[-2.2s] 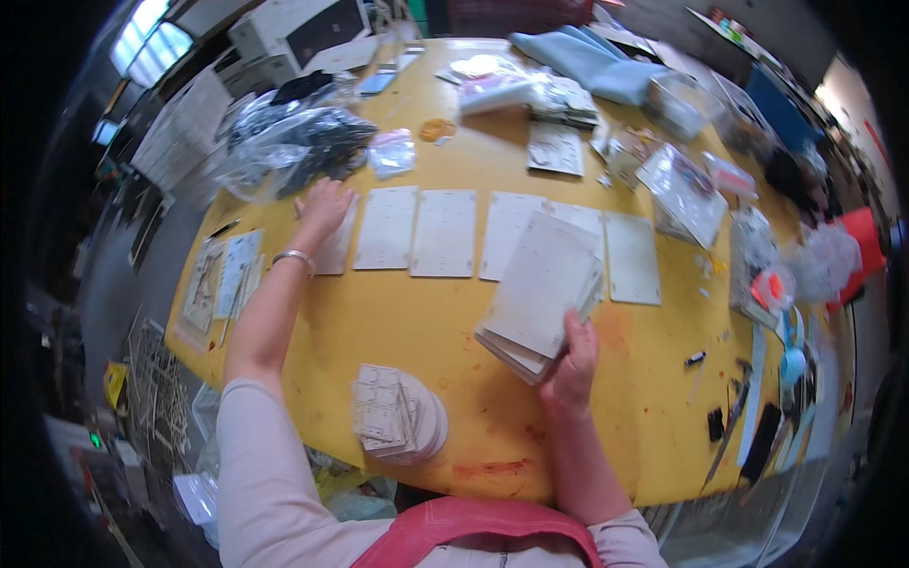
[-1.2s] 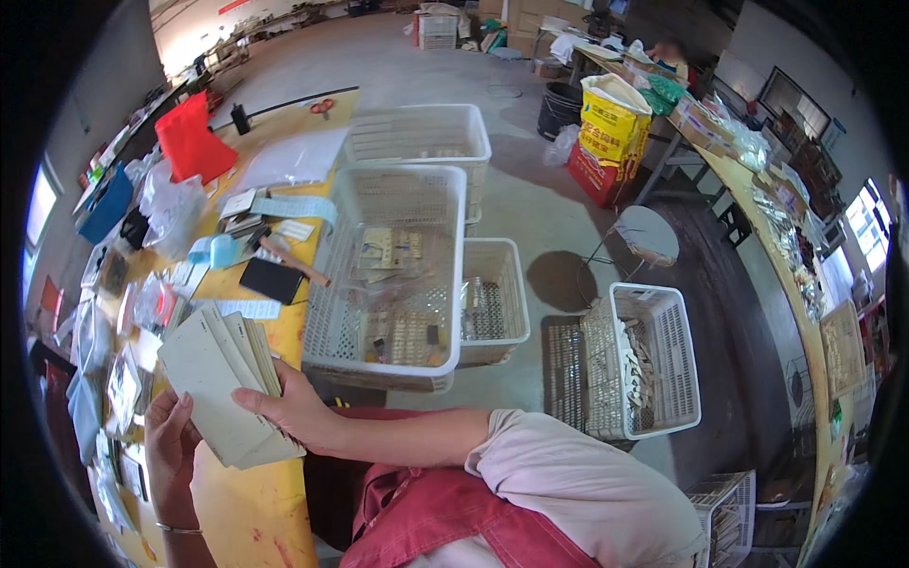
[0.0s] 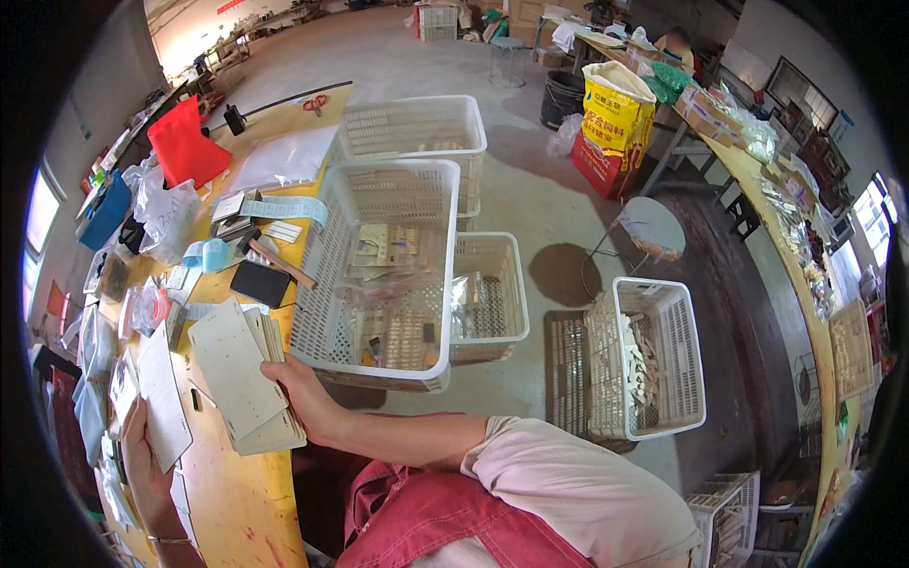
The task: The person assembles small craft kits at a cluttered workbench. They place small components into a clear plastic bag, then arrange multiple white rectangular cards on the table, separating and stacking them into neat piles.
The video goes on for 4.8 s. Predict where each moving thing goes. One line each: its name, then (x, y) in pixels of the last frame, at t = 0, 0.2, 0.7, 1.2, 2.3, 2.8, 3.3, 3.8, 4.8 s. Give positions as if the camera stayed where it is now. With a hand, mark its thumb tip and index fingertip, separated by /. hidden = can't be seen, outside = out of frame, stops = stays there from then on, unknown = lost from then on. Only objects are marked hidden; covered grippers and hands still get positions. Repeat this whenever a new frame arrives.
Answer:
stack of white rectangular cards: (244, 375) (246, 372) (248, 368) (246, 370) (251, 369) (256, 375) (247, 407) (231, 464) (244, 449)
white rectangular card: (162, 398) (168, 392) (175, 390) (178, 393) (182, 391) (175, 396) (132, 469) hidden outside
left hand: (139, 399)/(152, 386) (142, 395)/(153, 381) (148, 393)/(160, 379) (149, 397)/(158, 381) (150, 392)/(162, 376) (149, 404)/(157, 389) (127, 489)/(127, 471) unknown
right hand: (263, 362)/(249, 360) (265, 360)/(251, 357) (267, 358)/(255, 354) (265, 361)/(254, 358) (266, 363)/(256, 356) (272, 367)/(264, 359) (262, 393)/(255, 387) (229, 445)/(225, 450) (242, 434)/(244, 438)

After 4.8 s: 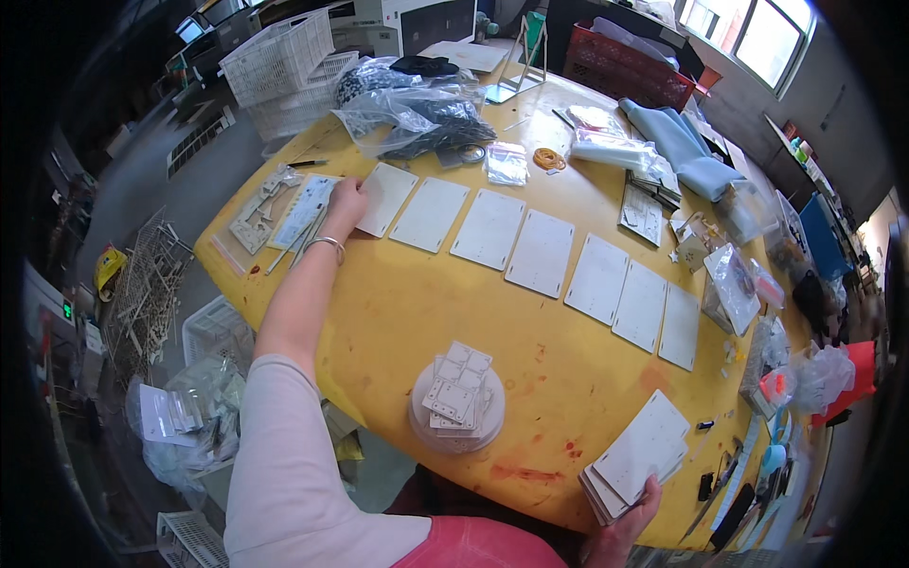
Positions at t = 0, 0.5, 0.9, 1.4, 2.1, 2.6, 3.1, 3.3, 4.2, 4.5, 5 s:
left hand: (363, 190)/(362, 185) (410, 217)/(391, 191) (406, 215)/(391, 189) (429, 215)/(414, 188) (516, 240)/(512, 197) (657, 364)/(665, 327) unknown

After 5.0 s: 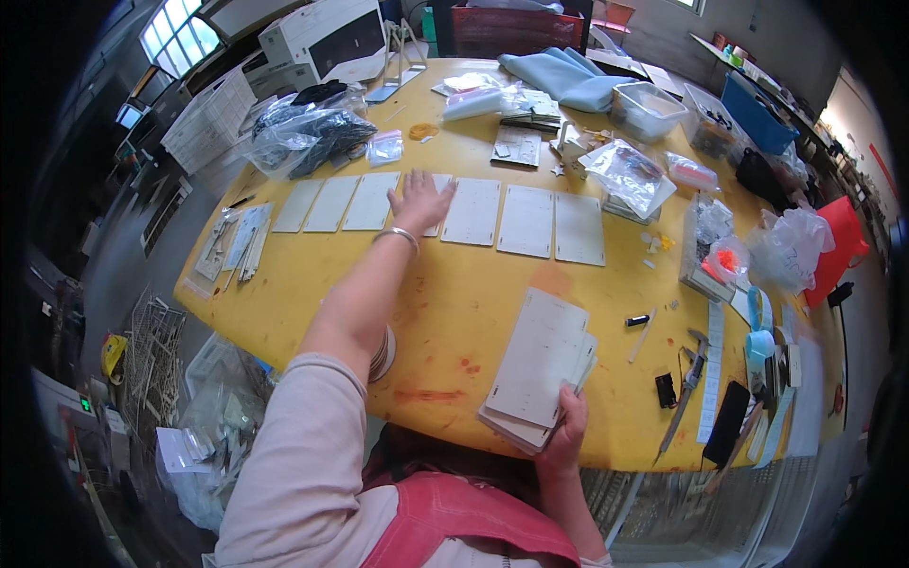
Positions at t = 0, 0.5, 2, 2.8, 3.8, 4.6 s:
stack of white rectangular cards: (538, 368) (543, 365) (544, 362) (580, 378) (590, 378) (591, 367)
left hand: (453, 186)/(422, 170) (413, 198)/(386, 193) (330, 184)/(322, 153) (554, 264)/(529, 224) (425, 186)/(396, 183) (333, 212)/(317, 209)
right hand: (569, 390)/(558, 368) (574, 389)/(561, 370) (573, 384)/(564, 365) (609, 400)/(595, 378) (617, 401)/(601, 378) (618, 385)/(601, 368)

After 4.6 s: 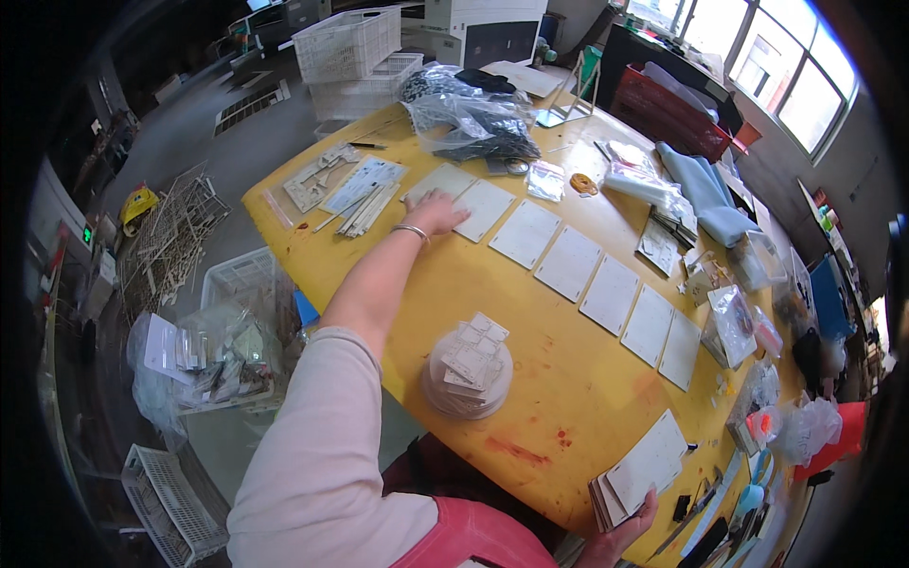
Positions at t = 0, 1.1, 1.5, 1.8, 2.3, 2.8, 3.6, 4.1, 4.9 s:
stack of white rectangular cards: (641, 469) (644, 452) (644, 452) (643, 453) (642, 452) (641, 452) (635, 452) (623, 458) (656, 407)
printed sheet with wooden strips: (364, 193) (364, 193) (366, 192) (365, 192) (367, 195) (362, 196) (426, 195) (572, 211) (595, 212)
left hand: (468, 213)/(447, 199) (337, 192)/(328, 188) (332, 196)/(328, 191) (335, 197)/(328, 188) (334, 199)/(332, 193) (338, 209)/(340, 208) (392, 205)/(395, 205) (544, 221)/(550, 221) (629, 323)/(614, 328)
right hand: (656, 491)/(647, 471) (655, 477)/(649, 466) (654, 475)/(645, 464) (654, 474)/(644, 462) (655, 475)/(647, 457) (658, 474)/(647, 456) (650, 477)/(641, 456) (635, 485)/(631, 466) (663, 432)/(665, 417)

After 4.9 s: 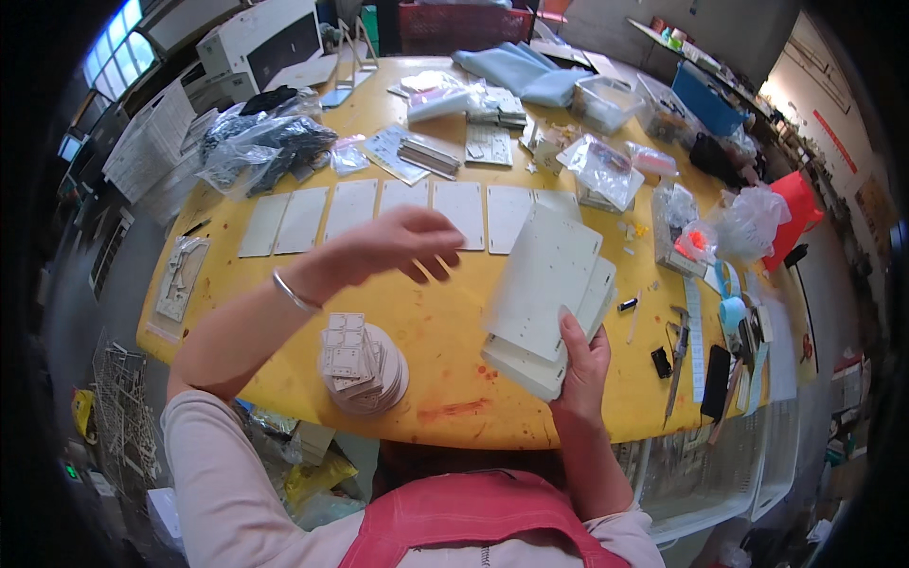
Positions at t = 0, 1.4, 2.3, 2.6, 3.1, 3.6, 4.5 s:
stack of white rectangular cards: (548, 297) (534, 331) (530, 389) (528, 378) (496, 361) (489, 362) (459, 366)
white rectangular card: hidden hidden hidden (573, 376) (572, 308) stops
left hand: (461, 238)/(457, 250) (214, 245)/(213, 242) (504, 388)/(514, 377) (503, 378)/(512, 367) (475, 364)/(484, 357) (466, 361)/(477, 351) (449, 360)/(469, 346)
right hand: (570, 317)/(568, 300) (566, 323)/(546, 317) (580, 385)/(558, 383) (591, 360)/(575, 362) (596, 301)/(597, 285) (581, 294)/(590, 280) (538, 350)/(538, 348)

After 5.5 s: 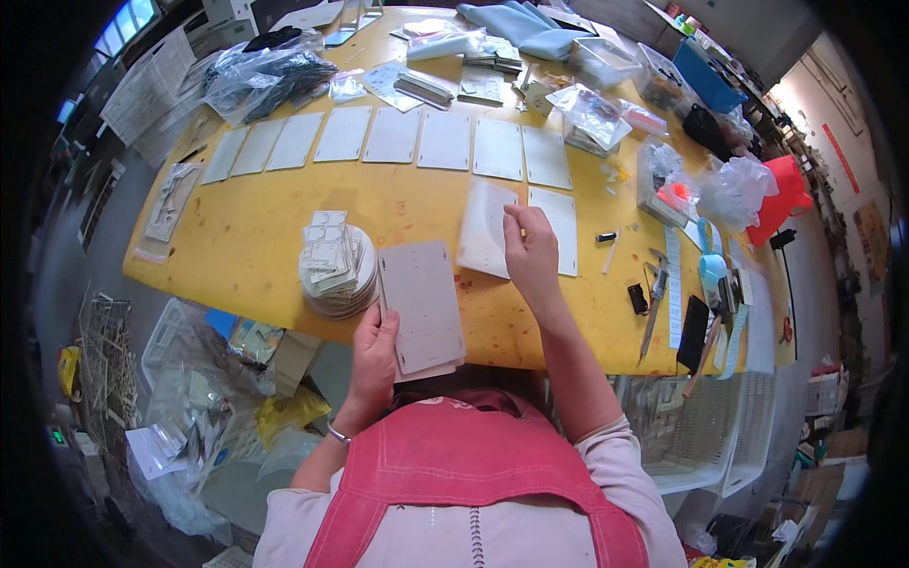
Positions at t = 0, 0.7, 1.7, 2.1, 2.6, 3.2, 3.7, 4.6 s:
stack of white rectangular cards: (422, 308) (431, 296) (347, 330) (332, 295) (391, 290) (503, 270) (537, 268) (541, 228)
white rectangular card: hidden (441, 290) (439, 220) (429, 215) stops
stack of wooden discs topped with cut-out pieces: (337, 264) (337, 264) (337, 264) (337, 264) (337, 264) (361, 274) (432, 299) (423, 303)
left hand: (391, 310)/(406, 292) (409, 294)/(417, 282) (302, 328)/(320, 311) (287, 286)/(305, 268) (312, 290)/(330, 279) (352, 252)/(353, 245) (419, 271)/(396, 251) (349, 199)/(350, 206)
right hand: (503, 223)/(506, 208) (470, 295)/(468, 293) (467, 223)/(474, 218) (363, 282)/(358, 267) (411, 289)/(404, 268) (523, 266)/(511, 256) (564, 268)/(551, 253) (565, 228)/(557, 222)

